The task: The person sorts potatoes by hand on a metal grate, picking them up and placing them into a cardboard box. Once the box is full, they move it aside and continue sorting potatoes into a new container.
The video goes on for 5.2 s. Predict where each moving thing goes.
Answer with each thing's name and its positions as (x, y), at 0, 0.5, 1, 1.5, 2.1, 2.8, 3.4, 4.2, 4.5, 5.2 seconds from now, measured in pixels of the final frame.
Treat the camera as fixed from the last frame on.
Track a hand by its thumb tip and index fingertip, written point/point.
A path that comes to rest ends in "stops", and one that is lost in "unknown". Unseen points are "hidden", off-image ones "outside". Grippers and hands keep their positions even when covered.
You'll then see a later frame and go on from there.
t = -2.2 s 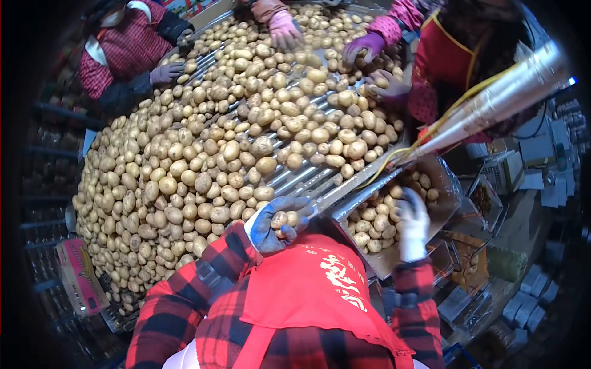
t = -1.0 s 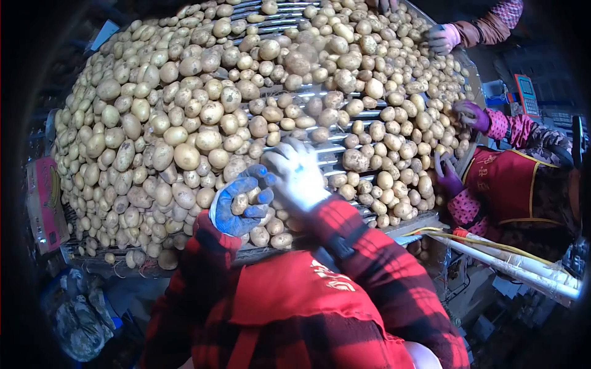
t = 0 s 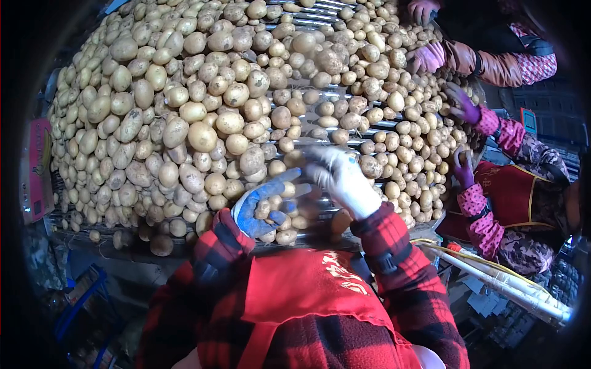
handful of small potatoes: (268, 208) (252, 206) (246, 198) (246, 203) (248, 199) (252, 198) (259, 192) (267, 195) (270, 196) (295, 196)
left hand: (274, 191)/(294, 175) (248, 176)/(277, 175) (235, 175)/(262, 172) (241, 182)/(259, 187) (241, 169)/(269, 167) (241, 174)/(261, 174) (255, 164)/(287, 162) (261, 170)/(284, 174) (263, 171)/(288, 173) (289, 175)/(304, 181)
right hand: (305, 169)/(305, 156) (314, 151)/(317, 139) (307, 150)/(301, 133) (323, 112)/(321, 98) (312, 122)/(310, 114) (323, 95)/(318, 93) (322, 121)/(315, 112) (315, 186)/(317, 161) (346, 150)/(349, 125) (354, 196)/(353, 179)

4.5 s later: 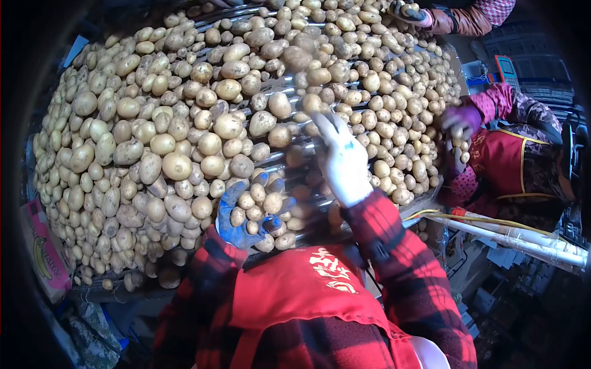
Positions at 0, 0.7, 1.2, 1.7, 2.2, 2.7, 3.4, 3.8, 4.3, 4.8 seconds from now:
handful of small potatoes: (255, 207) (277, 203) (275, 215) (276, 214) (283, 214) (256, 211) (261, 199) (257, 185) (253, 196) (251, 195)
left hand: (241, 184)/(267, 180) (266, 182)/(283, 185) (274, 192)/(287, 191) (273, 188)/(286, 190) (278, 197)/(287, 196) (241, 194)/(257, 201) (244, 184)/(266, 185) (250, 161)/(279, 167) (224, 185)/(247, 190) (225, 181)/(253, 183)
right hand: (319, 142)/(315, 116) (341, 186)/(335, 168) (380, 126)/(380, 111) (316, 122)/(312, 109) (326, 179)/(321, 161) (327, 67)/(321, 59) (345, 75)/(340, 67) (277, 59)/(273, 48) (304, 69)/(300, 57) (304, 90)/(291, 82)

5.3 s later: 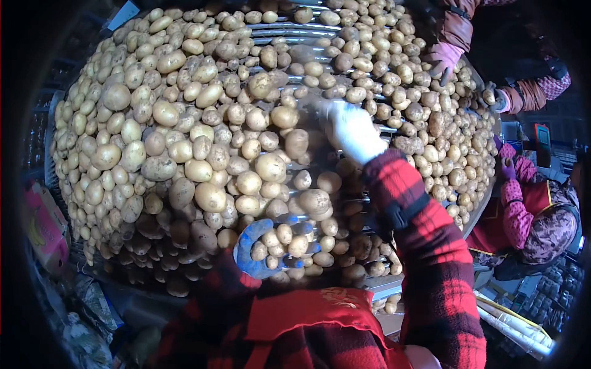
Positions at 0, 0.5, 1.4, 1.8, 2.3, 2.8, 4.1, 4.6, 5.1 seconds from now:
handful of small potatoes: (278, 244) (268, 246) (271, 243) (269, 249) (272, 223) (354, 291) (358, 323) (382, 284) (386, 271)
few small potatoes: hidden hidden hidden hidden (354, 174) (388, 282) hidden hidden hidden
left hand: (256, 227)/(279, 237) (252, 231)/(274, 231) (257, 223)/(279, 227) (245, 230)/(270, 226) (250, 206)/(282, 189) (361, 297)/(385, 283) (367, 312)/(383, 303) (385, 280)/(403, 277) (399, 266)/(407, 252)
right hand: (324, 120)/(311, 107) (337, 81)/(330, 75) (280, 65)/(281, 64) (298, 75)/(294, 66) (375, 174)/(348, 154) (406, 282)/(400, 257) (430, 329)/(433, 330) (409, 344)/(407, 331) (410, 249)/(404, 246)

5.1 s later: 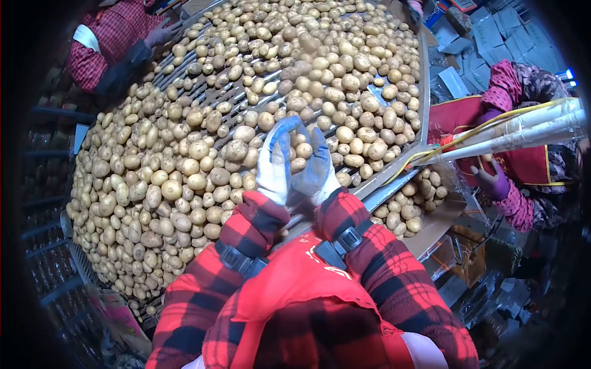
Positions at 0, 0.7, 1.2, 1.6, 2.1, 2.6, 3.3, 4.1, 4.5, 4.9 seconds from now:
handful of small potatoes: (298, 157) (442, 242) hidden hidden hidden hidden hidden hidden hidden hidden
left hand: (289, 139)/(294, 126) (365, 202)/(374, 178) (361, 208)/(373, 185) (362, 204)/(378, 185) (258, 164)/(251, 142) (249, 151)/(239, 136) (248, 152)/(235, 129) (247, 158)/(226, 134) (263, 188)/(260, 165) (255, 200)/(255, 179)
right hand: (316, 128)/(299, 127) (451, 236)/(447, 230) (502, 222)/(495, 220) (420, 221)/(426, 211) (300, 213)/(289, 190) (282, 142)/(269, 121) (327, 60)/(327, 41) outside (316, 183)/(306, 161) (289, 139)/(282, 121)

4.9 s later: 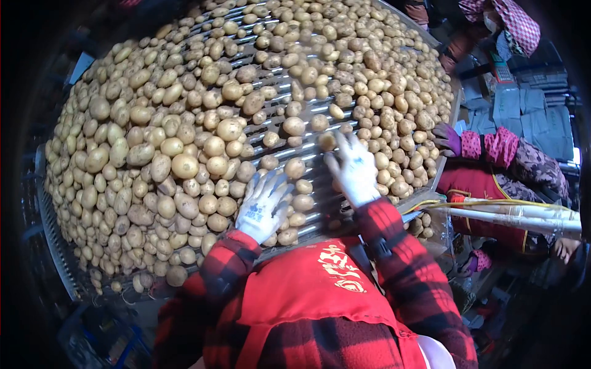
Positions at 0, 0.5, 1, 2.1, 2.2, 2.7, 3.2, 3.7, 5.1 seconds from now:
pair of large potatoes: hidden (277, 129) (326, 144) (397, 291) (407, 303) hidden hidden hidden hidden
large round potato: hidden hidden hidden (375, 242) (369, 249) (400, 288) hidden hidden hidden
left hand: (284, 205)/(291, 184) (273, 196)/(279, 181) (263, 135)/(259, 107) (386, 220)/(389, 232) (381, 229)/(383, 239) (402, 286)/(401, 282) (338, 243)/(341, 236) (215, 227)/(201, 209) (249, 177)/(254, 170)
right hand: (336, 156)/(338, 136) (281, 135)/(288, 112) (333, 138)/(314, 125) (413, 291)/(409, 276) (420, 302)/(416, 292) (404, 288)/(402, 273) (402, 258)/(413, 247) (270, 209)/(258, 190) (259, 127)/(253, 108)

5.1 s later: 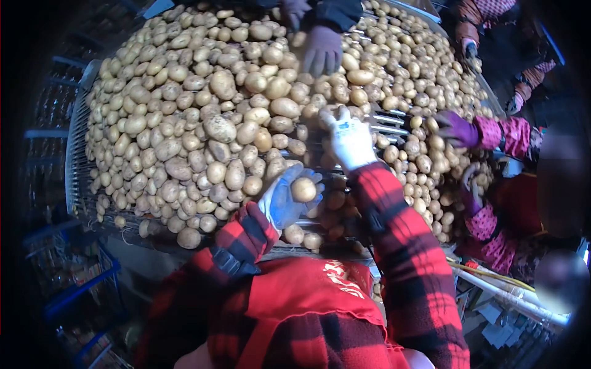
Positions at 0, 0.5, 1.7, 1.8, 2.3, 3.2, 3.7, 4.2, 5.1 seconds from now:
handful of large potatoes: (303, 189) (296, 192) (231, 196) (239, 194) (407, 300) hidden hidden hidden hidden
pair of yellow potatoes: hidden hidden (270, 135) (298, 169) (390, 310) hidden hidden hidden hidden
left hand: (305, 177)/(311, 172) (297, 179)/(313, 165) (205, 170)/(240, 172) (215, 166)/(250, 173) (416, 293)/(413, 300) (353, 280)/(358, 273) (242, 198)/(226, 174) (344, 196)/(356, 177) (310, 168)/(325, 174)
right hand: (330, 135)/(331, 115) (310, 135)/(308, 106) (263, 137)/(259, 119) (283, 174)/(279, 155) (400, 306)/(398, 293) (368, 294)/(380, 286) (271, 220)/(267, 201) (352, 208)/(369, 185) (347, 116)/(353, 102)

